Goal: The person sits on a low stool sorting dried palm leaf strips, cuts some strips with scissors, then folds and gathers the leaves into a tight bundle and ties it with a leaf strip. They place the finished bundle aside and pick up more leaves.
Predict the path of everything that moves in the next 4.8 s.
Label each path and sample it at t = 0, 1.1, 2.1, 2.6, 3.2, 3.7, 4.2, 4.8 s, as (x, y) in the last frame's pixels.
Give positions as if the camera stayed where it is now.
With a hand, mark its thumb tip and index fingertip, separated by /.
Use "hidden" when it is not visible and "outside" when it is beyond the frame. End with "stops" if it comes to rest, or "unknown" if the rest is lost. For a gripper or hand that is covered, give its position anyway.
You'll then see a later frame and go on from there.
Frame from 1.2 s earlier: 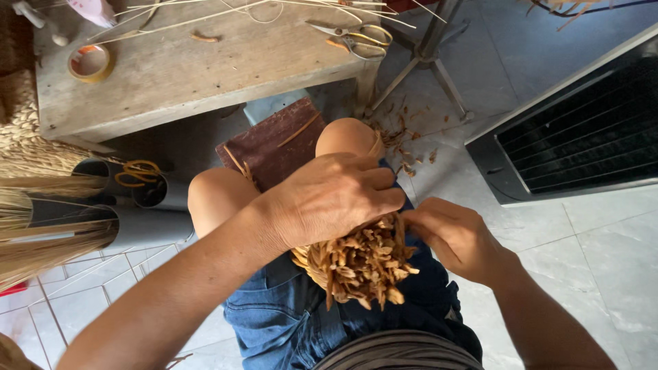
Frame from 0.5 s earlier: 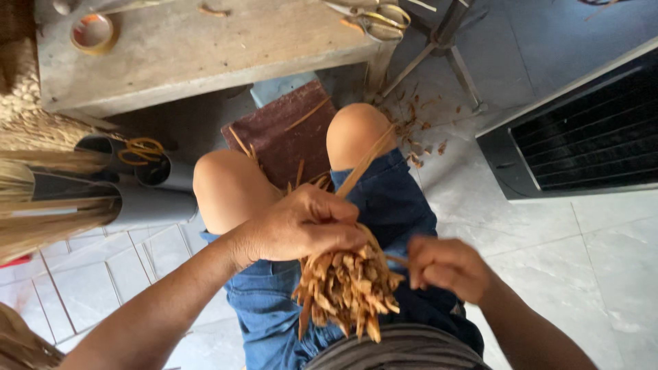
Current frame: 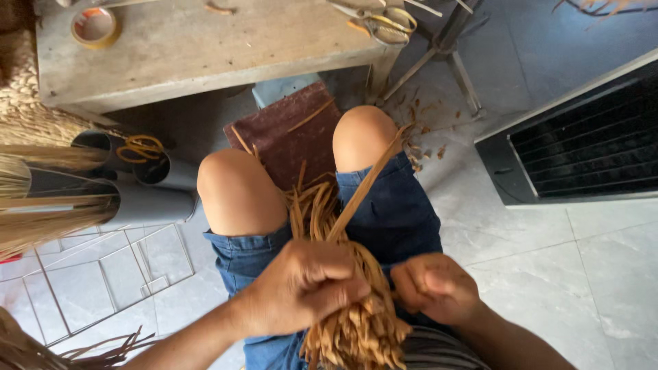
tied bundle of dried palm leaves: (341, 288) (255, 153) (199, 154) (219, 128) (122, 102) (243, 63) outside outside
left hand: (363, 281)/(335, 287) (200, 181)/(201, 72) (178, 200)/(185, 138) (199, 172)/(191, 132) (172, 205)/(85, 126) (226, 195)/(163, 84) outside outside
right hand: (438, 269)/(437, 291) (309, 227)/(280, 125) (290, 212)/(271, 139) (284, 202)/(282, 165) (300, 181)/(295, 74) (303, 191)/(295, 157) (283, 225)/(255, 169) (319, 151)/(307, 148)

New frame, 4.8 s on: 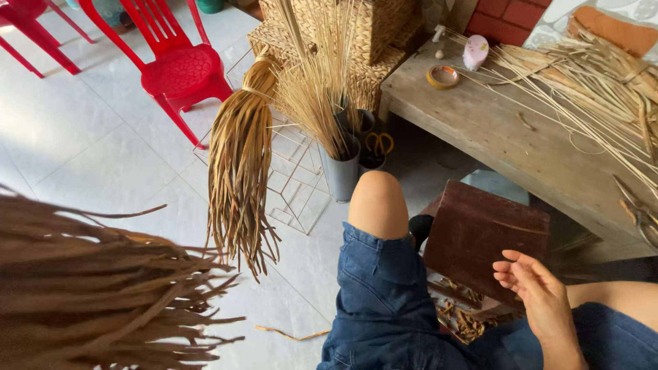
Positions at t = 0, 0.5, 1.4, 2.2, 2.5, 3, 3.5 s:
tied bundle of dried palm leaves: (72, 288) (211, 124) (248, 149) (256, 160) stops
bunch of thin pale reeds: (311, 103) (311, 103) (311, 103) (339, 99) (350, 107) (326, 115) (326, 115)
left hand: (107, 209)/(58, 178) (224, 118)/(179, 88) (283, 129)/(276, 126) (340, 126)/(331, 110) (343, 136)/(337, 121) (280, 159)/(252, 128) (299, 196)/(304, 188)
right hand: (519, 267)/(507, 255) (520, 277)/(510, 266) (499, 294)/(488, 283) (498, 305)/(485, 295) (494, 304)/(483, 294) (492, 302)/(483, 289) (645, 339)/(637, 324)

